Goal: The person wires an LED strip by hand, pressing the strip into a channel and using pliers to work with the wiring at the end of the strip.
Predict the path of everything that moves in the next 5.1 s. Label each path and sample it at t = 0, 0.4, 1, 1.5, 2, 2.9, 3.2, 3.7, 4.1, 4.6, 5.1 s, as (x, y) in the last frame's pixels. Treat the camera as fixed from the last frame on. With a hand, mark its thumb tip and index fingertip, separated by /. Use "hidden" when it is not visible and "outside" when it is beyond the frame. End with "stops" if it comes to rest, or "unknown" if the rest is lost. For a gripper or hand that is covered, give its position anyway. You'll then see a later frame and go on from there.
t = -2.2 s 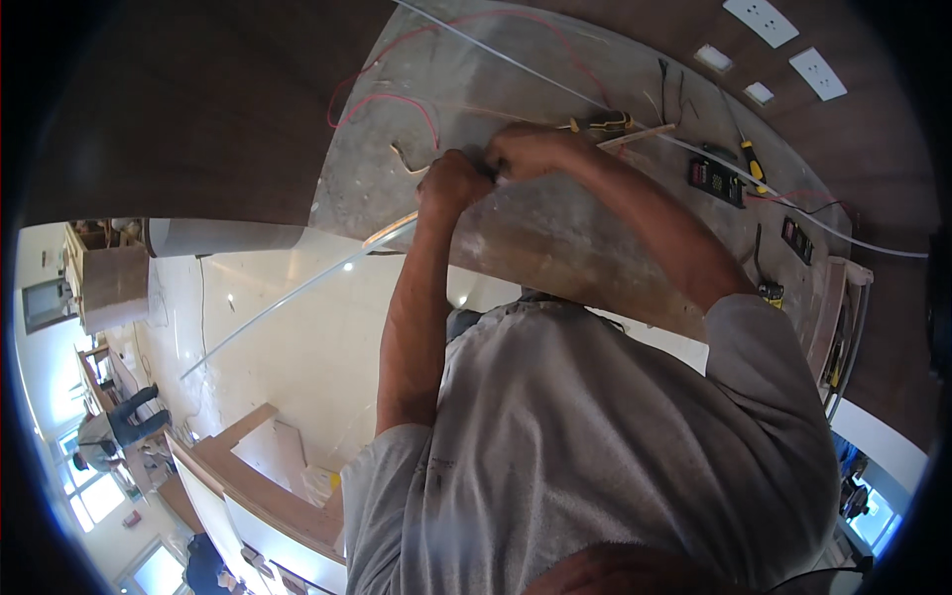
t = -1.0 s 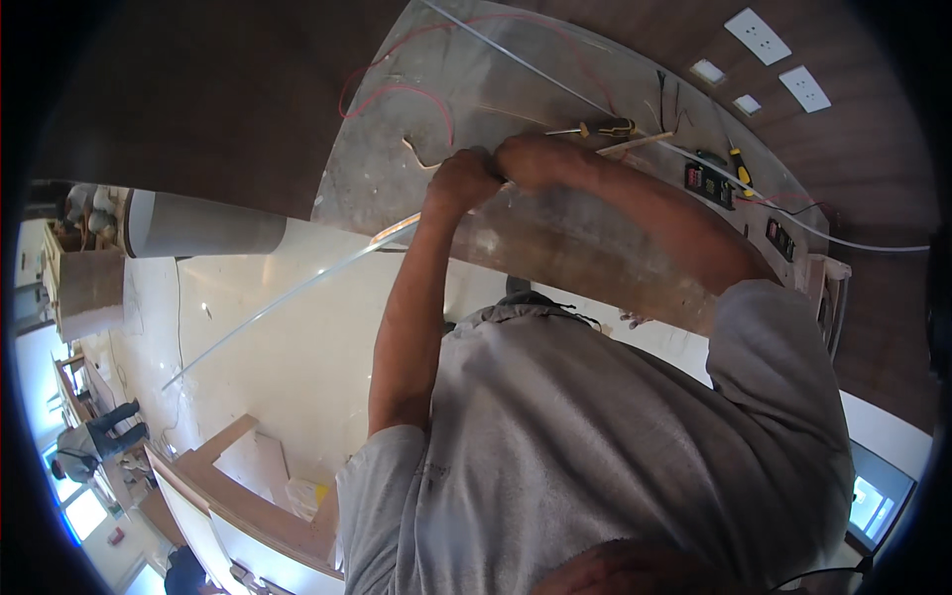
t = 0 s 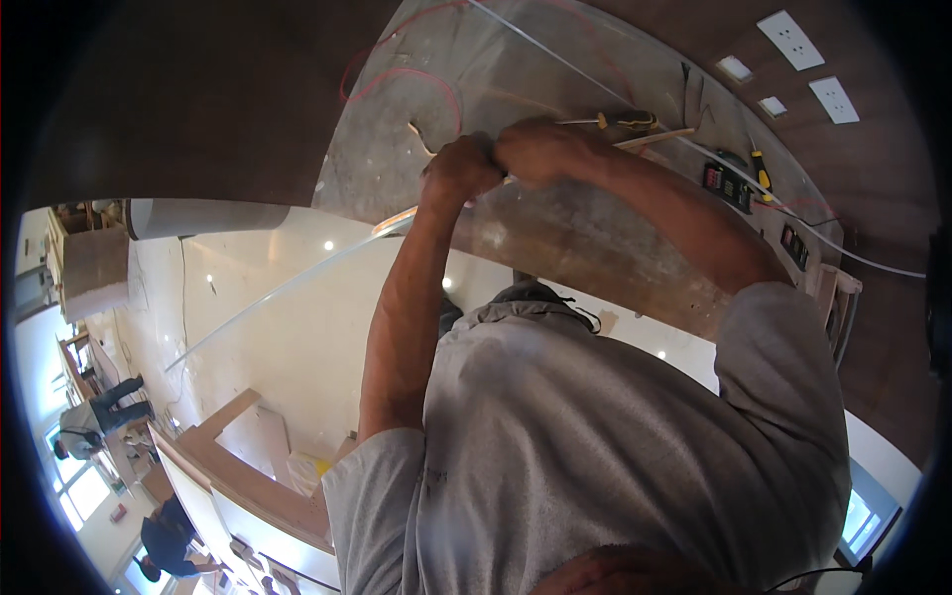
long aluminium channel: (379, 237) (378, 231) (377, 235) (376, 238) (380, 229) (340, 247) (433, 200) (372, 233) (376, 231) (385, 233) (385, 237)
green-handled needle-nose pliers: (726, 156) (726, 156) (726, 156) (726, 156) (726, 156) (726, 156) (726, 156) (720, 145) (761, 125) (639, 172) (561, 173)
left hand: (487, 171)/(484, 167) (494, 168)/(485, 166) (493, 172)/(476, 168) (491, 171)/(469, 164) (489, 169)/(478, 165) (496, 163)/(491, 166) (487, 167)/(480, 165) (472, 175)/(452, 174) (476, 178)/(449, 182) (485, 183)/(468, 183) (486, 186)/(461, 178)
right hand: (524, 166)/(520, 165) (525, 165)/(517, 161) (523, 185)/(519, 176) (522, 192)/(518, 184) (525, 185)/(518, 177) (524, 189)/(520, 179) (527, 181)/(527, 172) (725, 149)/(717, 136) (767, 140)/(769, 126) (649, 147)/(629, 139) (554, 186)/(537, 167)

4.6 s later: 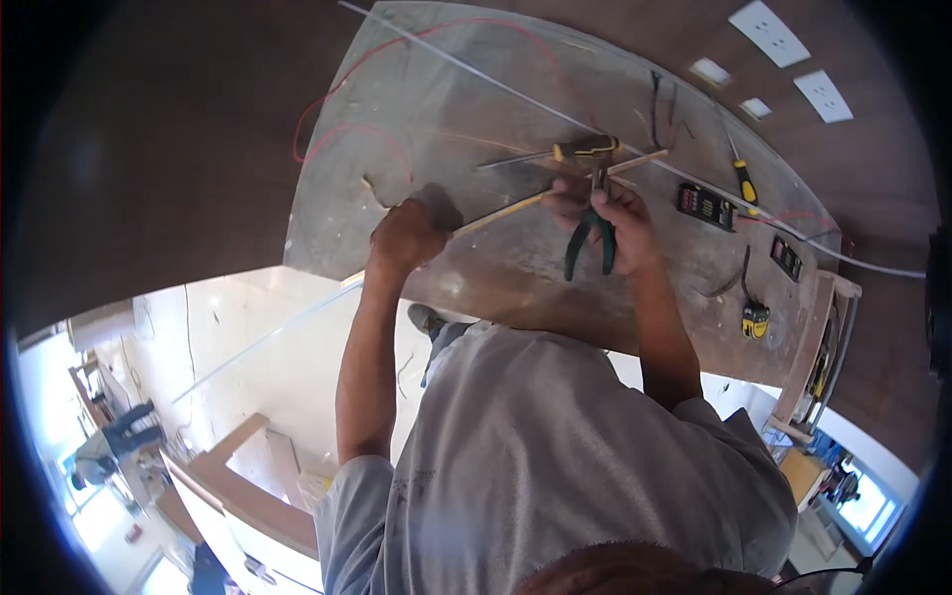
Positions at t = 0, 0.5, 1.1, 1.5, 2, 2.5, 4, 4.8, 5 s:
green-handled needle-nose pliers: (593, 213) (511, 220) (487, 224) (486, 226) (487, 224) (487, 221) (450, 158) (472, 148) (472, 148)
left hand: (446, 228)/(430, 227) (446, 231)/(423, 222) (440, 246)/(434, 237) (444, 249)/(440, 238) (444, 244)/(444, 240) (447, 243)/(443, 241) (452, 242)/(442, 236) (441, 241)/(435, 235) (439, 237)/(432, 235)
right hand: (607, 181)/(585, 174) (508, 233)/(493, 210) (515, 233)/(492, 221) (519, 231)/(495, 223) (520, 229)/(491, 218) (517, 232)/(489, 222) (465, 171)/(443, 155) (480, 227)/(478, 222) (479, 221)/(475, 217)

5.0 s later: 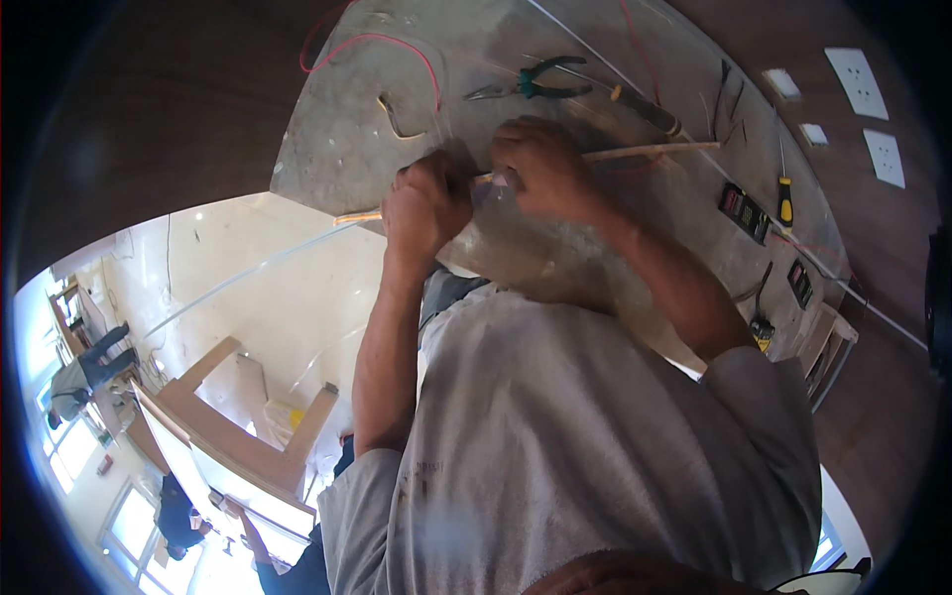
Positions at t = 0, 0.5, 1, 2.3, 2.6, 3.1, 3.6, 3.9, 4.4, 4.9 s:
yellow LED strip: (483, 178) (478, 170) (476, 168) (443, 181) (415, 184) (461, 174) (480, 172) (474, 175) stops
long aluminium channel: (357, 223) (354, 218) (350, 218) (317, 235) (342, 219) (352, 211) (360, 213) (360, 215) stops
left hand: (459, 176)/(451, 173) (461, 164)/(445, 156) (464, 159)/(452, 154) (416, 197)/(414, 185) (245, 236)/(234, 231) (427, 219)/(425, 188) (457, 183)/(466, 171) (452, 188)/(463, 180) (453, 197)/(466, 172) (457, 206)/(472, 180)
right hand: (509, 166)/(507, 161) (507, 161)/(492, 156) (484, 144)/(485, 138) (503, 158)/(500, 147) (503, 158)/(502, 150) (505, 156)/(505, 148) (507, 163)/(500, 153) (510, 187)/(495, 173) (511, 194)/(489, 170) (506, 203)/(489, 177)

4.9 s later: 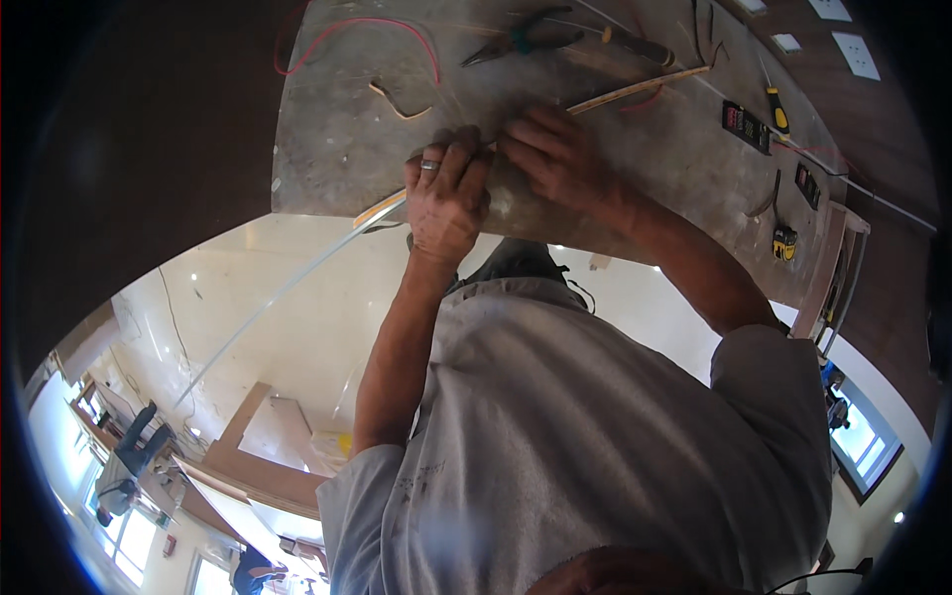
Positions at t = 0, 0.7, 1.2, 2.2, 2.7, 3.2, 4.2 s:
yellow LED strip: (492, 147) (496, 135) (500, 146) (503, 172) (511, 160) stops
green-handled needle-nose pliers: (518, 40) (518, 40) (518, 40) (518, 40) (524, 72) (548, 133) (513, 46)
long screwdriver with black and yellow handle: (610, 36) (610, 36) (610, 36) (610, 36) (610, 36) (610, 36) (588, 31)
left hand: (478, 177)/(489, 146) (472, 171)/(483, 145) (473, 176)/(481, 148) (487, 192)/(479, 173) (483, 182)/(477, 158) (499, 180)/(480, 168) (493, 181)/(480, 159)
right hand: (526, 162)/(505, 140) (537, 145)/(527, 133) (532, 150)/(529, 137) (548, 109)/(536, 84) (543, 87)/(525, 70) (573, 137)/(570, 131) (577, 35)/(562, 17)

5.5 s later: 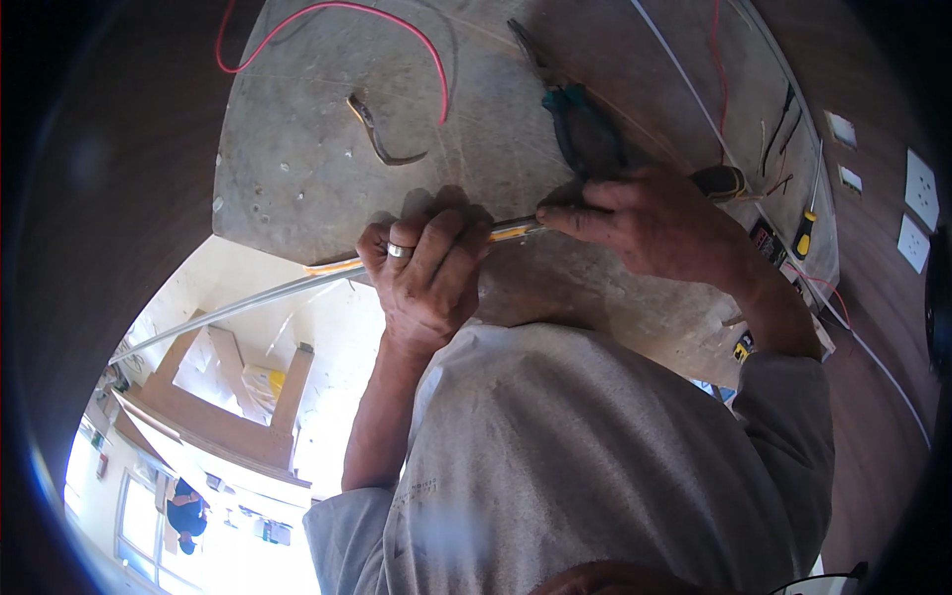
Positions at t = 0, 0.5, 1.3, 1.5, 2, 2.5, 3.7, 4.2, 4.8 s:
yellow LED strip: (506, 234) (506, 230) (492, 197) (496, 201) (475, 204) (476, 202) (424, 197) (251, 280) (336, 228)
long aluminium channel: (345, 274) (345, 273) (332, 267) (331, 278) (320, 283) (331, 278) (270, 278) (272, 248) (308, 242)
long screwdriver with black and yellow handle: (662, 193) (664, 183) (698, 105) stops
left hand: (481, 242)/(483, 221) (481, 236)/(483, 217) (455, 212)/(449, 204) (468, 229)/(453, 228) (438, 213)/(427, 203) (447, 208)/(430, 201) (401, 214)/(384, 195) (144, 338)/(143, 348) (146, 351)/(148, 351)
right hand: (597, 225)/(547, 211) (596, 221)/(551, 205) (540, 205)/(529, 179) (527, 199)/(528, 177) (525, 201)/(529, 183) (521, 197)/(528, 187) (506, 160)/(498, 154) (571, 168)/(570, 161) (547, 171)/(546, 164)

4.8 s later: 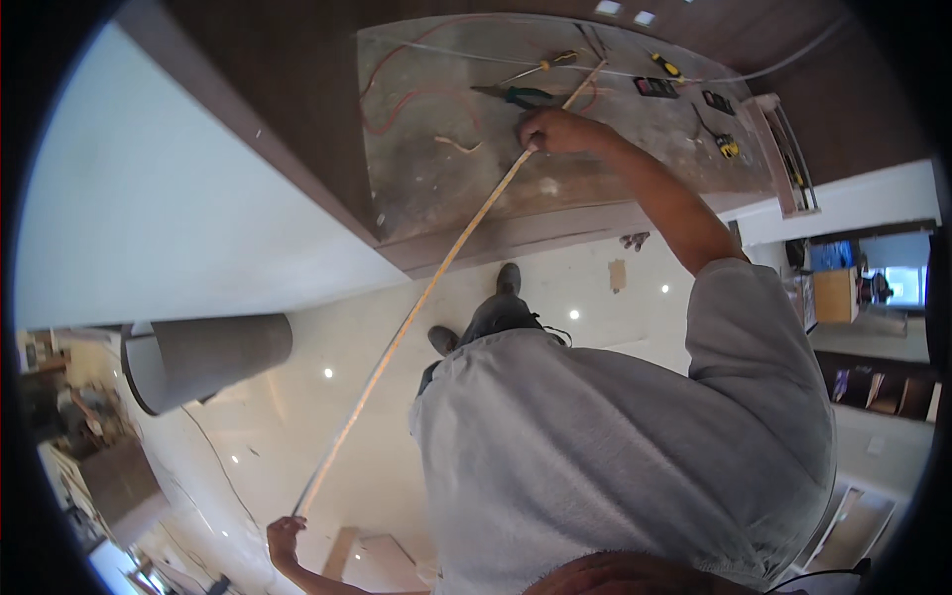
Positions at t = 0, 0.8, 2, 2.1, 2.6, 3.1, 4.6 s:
yellow LED strip: (454, 250) (479, 223) (601, 183) (599, 181) (604, 150) stops
long aluminium channel: (439, 274) (458, 228) (524, 177) (535, 172) (542, 170) (530, 175) (541, 172)
left hand: (299, 520)/(301, 521) (454, 245)/(442, 229) (575, 162)/(576, 147) (595, 164)/(591, 147) (605, 137)/(599, 151) (594, 149)/(576, 153) (604, 155)/(590, 142)
right hand: (533, 143)/(529, 141) (526, 156)/(522, 153) (639, 134)/(639, 130) (639, 135)/(639, 131) (639, 136)/(641, 132) (639, 136)/(640, 133) (622, 141)/(614, 130)

